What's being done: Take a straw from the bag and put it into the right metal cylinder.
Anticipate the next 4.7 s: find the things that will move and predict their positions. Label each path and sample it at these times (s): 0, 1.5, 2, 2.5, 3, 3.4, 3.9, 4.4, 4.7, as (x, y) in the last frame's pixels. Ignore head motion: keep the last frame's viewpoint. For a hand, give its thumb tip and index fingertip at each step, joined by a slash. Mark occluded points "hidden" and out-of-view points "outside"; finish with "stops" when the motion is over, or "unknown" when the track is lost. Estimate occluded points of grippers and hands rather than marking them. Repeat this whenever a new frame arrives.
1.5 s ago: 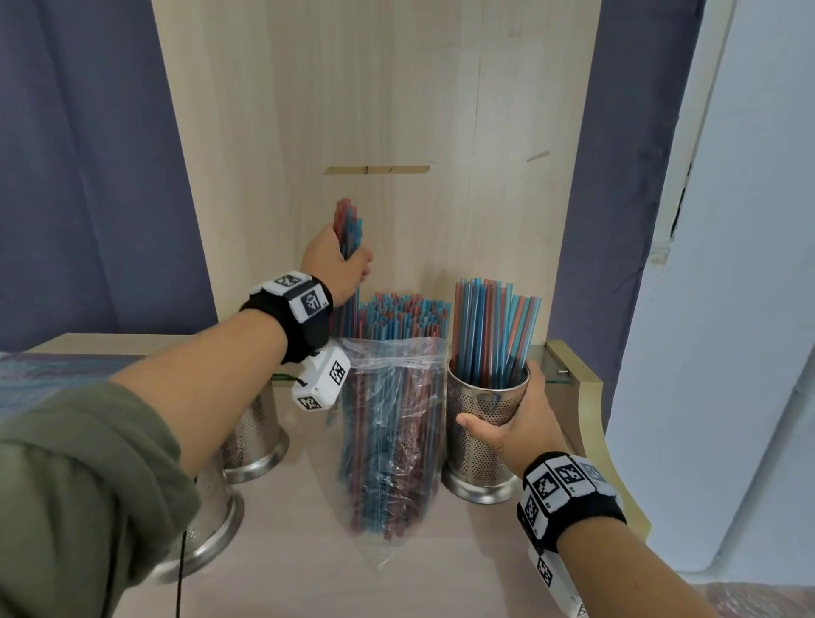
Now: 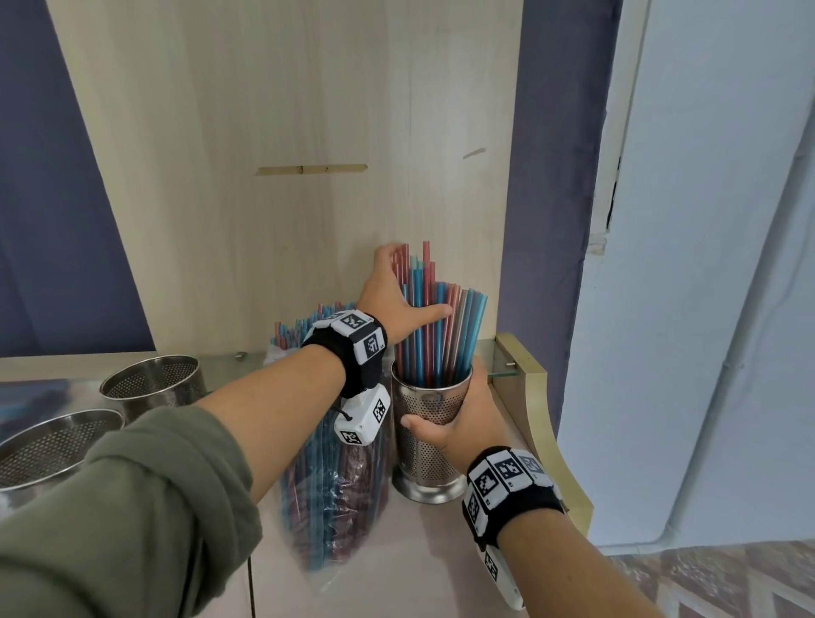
clear plastic bag of straws: (334, 459) (325, 441) (317, 443) (310, 448) (273, 393) (275, 409) (288, 415) (292, 413) (294, 411)
perforated metal cylinder with straws: (429, 433) (432, 431) (367, 440) stops
bunch of mostly red straws: hidden hidden hidden hidden hidden hidden (353, 339) (360, 331) (368, 331)
left hand: (451, 308)/(408, 249) (332, 408)/(253, 355) (336, 409)/(261, 354) (337, 412)/(268, 356) (317, 393)/(228, 336) (287, 391)/(261, 351) (308, 382)/(273, 358) (306, 380)/(255, 346) (310, 378)/(253, 347)
right hand: (399, 420)/(447, 355) (410, 413)/(472, 352) (397, 382)/(458, 317) (337, 349)/(396, 338) (318, 348)/(335, 307) (319, 361)/(334, 324) (322, 343)/(328, 344) (341, 296)/(350, 310) (352, 282)/(357, 292)

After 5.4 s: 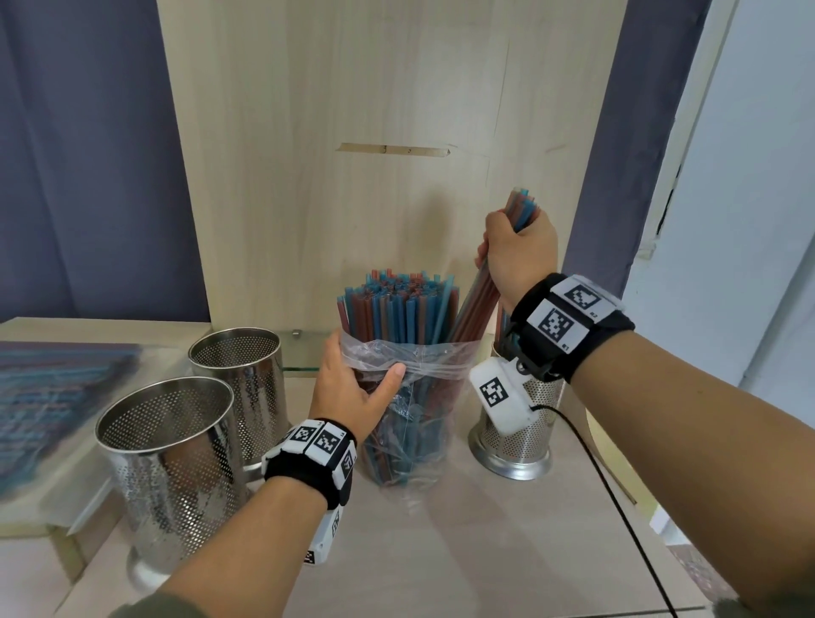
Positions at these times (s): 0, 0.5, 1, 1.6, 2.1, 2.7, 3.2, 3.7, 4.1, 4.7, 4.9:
bunch of mostly red straws: (488, 287) (570, 223) (603, 253) (557, 320) hidden hidden hidden hidden hidden hidden hidden
bunch of mostly blue straws: hidden hidden hidden hidden hidden hidden (453, 330) (471, 322) (487, 296) (617, 207) (553, 333)
left hand: (400, 364)/(341, 328) (400, 363)/(348, 338) (396, 364)/(353, 338) (396, 363)/(360, 342) (399, 363)/(352, 338) (398, 362)/(356, 339) (396, 364)/(353, 339) (394, 362)/(345, 336) (395, 362)/(349, 335) (390, 362)/(361, 346) (389, 362)/(359, 347)
right hand: (493, 221)/(496, 224) (629, 130)/(629, 130) (622, 161)/(628, 157) (552, 245)/(570, 217) (529, 271)/(555, 236) (435, 323)/(499, 275) (424, 334)/(442, 323) (454, 301)/(459, 302) (486, 242)/(490, 243) (635, 102)/(634, 127) (508, 237)/(511, 246)

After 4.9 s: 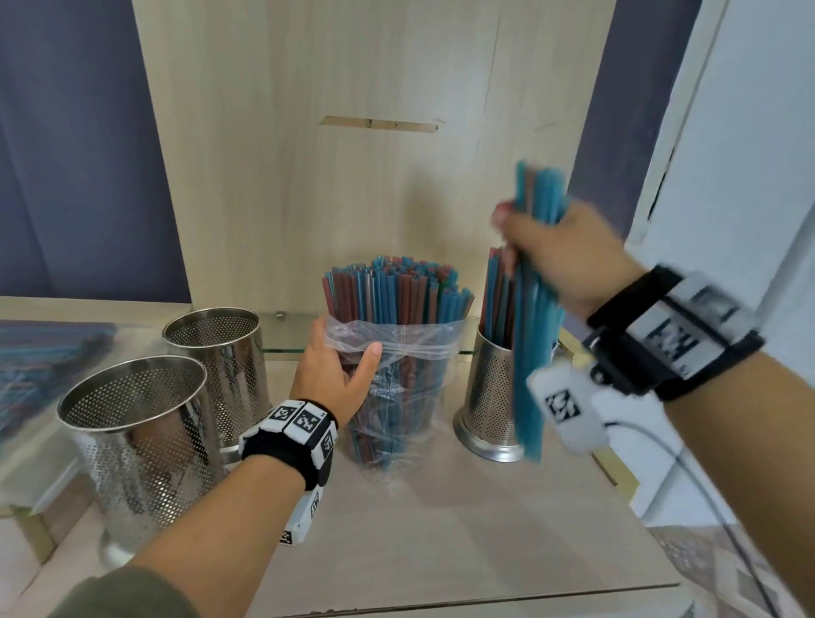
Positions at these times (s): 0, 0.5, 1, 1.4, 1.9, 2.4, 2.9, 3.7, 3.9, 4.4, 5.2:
clear plastic bag of straws: (395, 370) (390, 371) (389, 372) (392, 372) (401, 372) (404, 374) (398, 373) (405, 372) (412, 371) (425, 373) (497, 398)
perforated metal cylinder with straws: (497, 396) (497, 396) (497, 396) (497, 396) (497, 396) (497, 396) (497, 396) (497, 396) (514, 395) (518, 399) (522, 401)
bunch of mostly blue straws: (536, 312) (478, 361) (496, 323) (528, 250) (626, 190) (555, 263) (527, 299) hidden hidden hidden hidden
left hand: (372, 343)/(342, 327) (374, 342)/(344, 328) (374, 342)/(343, 324) (374, 342)/(343, 325) (374, 343)/(332, 318) (374, 343)/(336, 322) (375, 343)/(345, 323) (374, 345)/(345, 328) (374, 345)/(343, 327) (384, 342)/(342, 335) (485, 341)/(377, 243)
right hand: (492, 212)/(495, 222) (429, 310)/(456, 316) (467, 255)/(477, 271) (535, 178)/(535, 173) (638, 108)/(650, 93) (540, 205)/(548, 196) (522, 246)/(548, 209) (499, 338)/(577, 279) (485, 357)/(526, 317) (478, 361)/(529, 324) (476, 367)/(529, 324)

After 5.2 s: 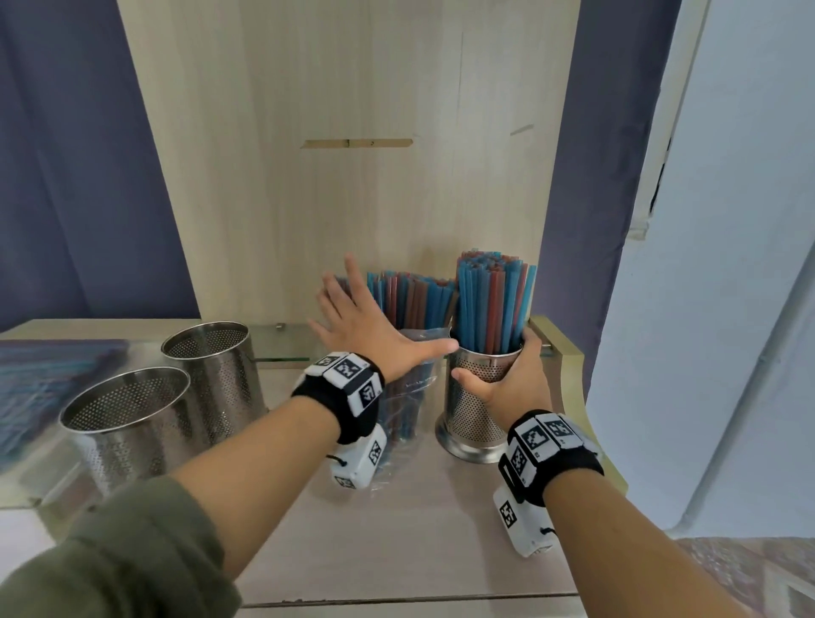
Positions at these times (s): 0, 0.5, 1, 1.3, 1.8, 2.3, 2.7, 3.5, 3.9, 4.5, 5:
bunch of blue and red straws: hidden hidden hidden hidden (340, 307) (343, 296) (331, 258) (268, 159) (310, 298) (336, 358) (338, 350)
left hand: (454, 345)/(347, 256) (414, 297)/(308, 263) (380, 317)/(321, 320) (377, 324)/(325, 344) (362, 313)/(343, 321) (353, 253)/(360, 267) (328, 193)/(330, 204) (205, 58)/(204, 64) (294, 203)/(296, 224) (328, 281)/(310, 289) (345, 277)/(349, 281)

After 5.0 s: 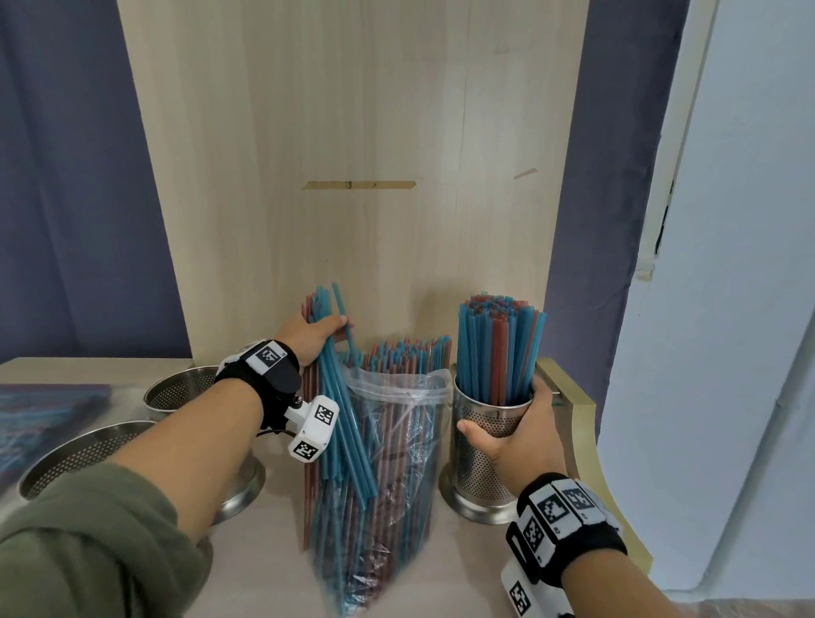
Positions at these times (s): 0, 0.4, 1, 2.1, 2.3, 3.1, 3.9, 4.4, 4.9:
bunch of blue and red straws: (334, 398) (335, 358) (312, 242) (414, 192) (411, 188) (444, 241) (441, 198) (456, 261) (445, 278)
left hand: (343, 320)/(348, 323) (351, 276)/(352, 268) (298, 137)/(292, 139) (387, 67)/(381, 90) (388, 45)/(387, 81) (416, 132)/(408, 149) (426, 73)/(411, 89) (470, 147)/(453, 165) (421, 175)/(411, 186)

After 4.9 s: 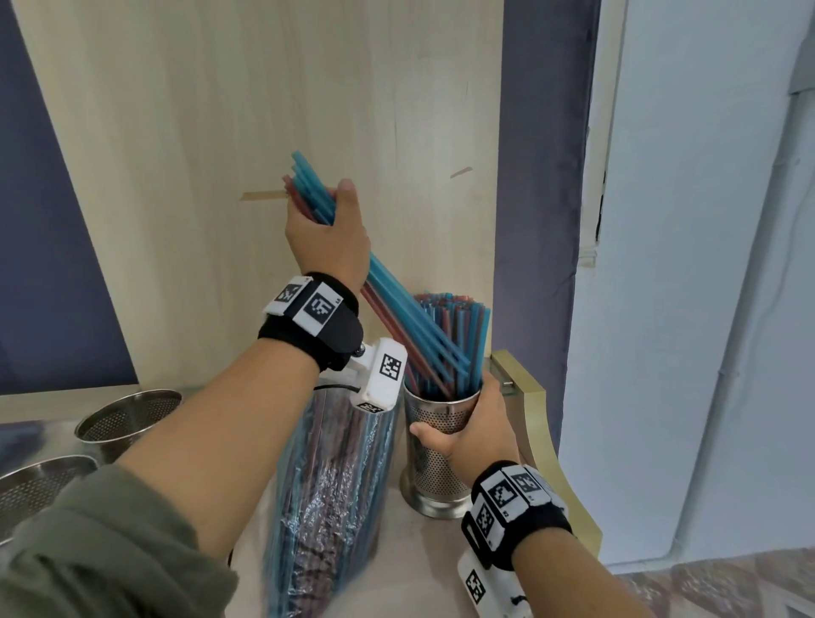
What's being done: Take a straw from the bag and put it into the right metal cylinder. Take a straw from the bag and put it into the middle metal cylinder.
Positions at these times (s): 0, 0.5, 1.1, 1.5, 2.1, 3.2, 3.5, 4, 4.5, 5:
clear plastic bag of straws: (329, 491) (329, 491) (329, 491) (329, 491) (341, 497) (369, 512) (347, 517) (341, 507) (357, 505) (348, 491)
perforated metal cylinder with straws: (439, 452) (440, 456) (441, 451) (445, 453) (493, 449) (497, 440) stops
empty perforated metal cylinder: (38, 491) (38, 491) (38, 491) (38, 491) (38, 491) (38, 491) outside (243, 489) (267, 457) (267, 457)
bunch of blue and red straws: (379, 280) (425, 336) (433, 365) hidden hidden hidden hidden hidden hidden hidden
left hand: (344, 181)/(337, 192) (442, 277)/(421, 284) (448, 320)/(449, 294) (376, 374)/(315, 317) (385, 447)/(309, 366) (146, 461)/(55, 410) (136, 507)/(29, 456) (289, 460)/(238, 377) (360, 496)/(337, 462) (383, 542)/(358, 416)
right hand: (412, 428)/(465, 372) (408, 427)/(466, 371) (412, 429)/(468, 370) (417, 431)/(470, 373) (471, 429)/(525, 372) (368, 504)/(400, 432) (367, 467)/(415, 412) (362, 405)/(405, 363) (376, 450)/(441, 404) (360, 488)/(400, 403)

